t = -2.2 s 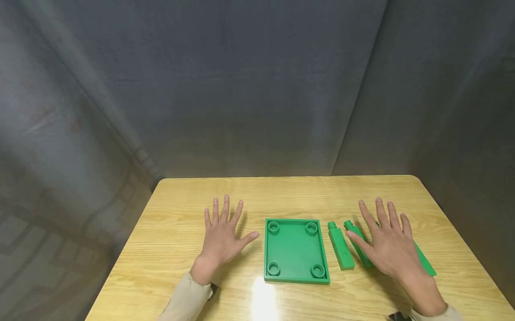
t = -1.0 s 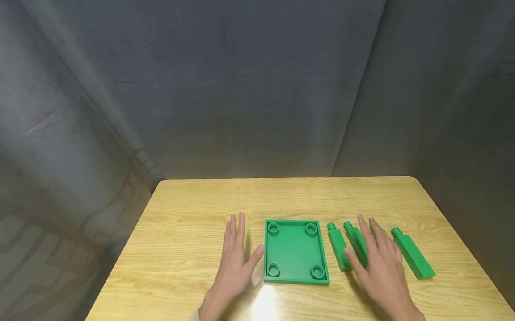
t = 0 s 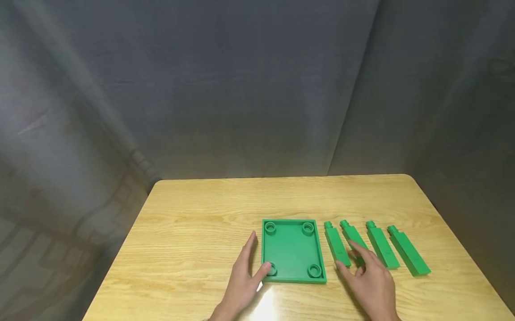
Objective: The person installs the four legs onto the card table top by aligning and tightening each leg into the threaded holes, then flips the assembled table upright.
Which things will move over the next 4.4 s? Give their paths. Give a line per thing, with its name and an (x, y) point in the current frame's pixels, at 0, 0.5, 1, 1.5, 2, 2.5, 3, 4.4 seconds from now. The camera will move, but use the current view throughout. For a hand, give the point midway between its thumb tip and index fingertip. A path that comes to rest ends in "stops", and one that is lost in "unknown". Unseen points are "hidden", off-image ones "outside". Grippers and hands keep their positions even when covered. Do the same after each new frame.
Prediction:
green table leg: (336, 244) (336, 244) (336, 244) (342, 246) (347, 252) (345, 246) (330, 230) (275, 213)
left hand: (264, 249) (270, 256) (275, 263) stops
right hand: (348, 256) (345, 262) (349, 264) (357, 258) (358, 254) (360, 245) (336, 224) (275, 205)

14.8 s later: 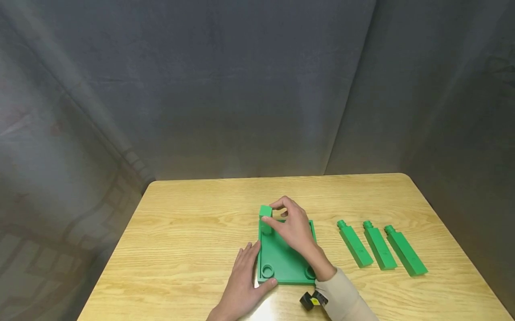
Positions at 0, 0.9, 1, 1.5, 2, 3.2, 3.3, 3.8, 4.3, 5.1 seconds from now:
right hand: (269, 215) (307, 219) (318, 223) (359, 237) (364, 240) (366, 254) (366, 255) (367, 256) (375, 247) (375, 247)

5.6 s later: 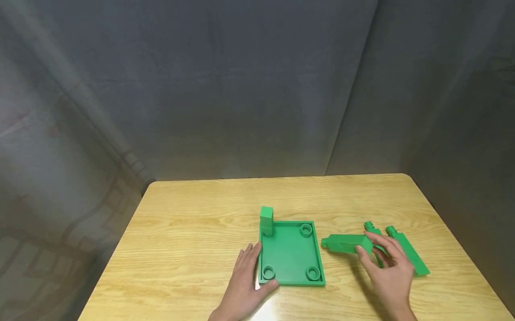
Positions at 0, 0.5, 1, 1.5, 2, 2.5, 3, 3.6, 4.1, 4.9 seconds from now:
green table leg: (348, 243) (337, 235) (321, 219) (315, 216) (310, 219) stops
right hand: (369, 244) (350, 229) (336, 209) (324, 203) (316, 208) (311, 211) (313, 210) (318, 211) (313, 210) (317, 205)

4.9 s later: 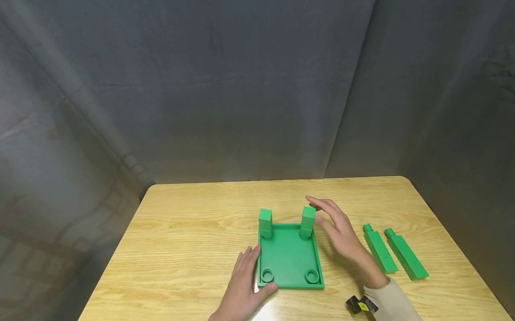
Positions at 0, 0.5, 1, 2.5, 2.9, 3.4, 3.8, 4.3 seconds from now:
right hand: (315, 207) (312, 214) (314, 213) (313, 213) (312, 215) (313, 217) (313, 216) (329, 219)

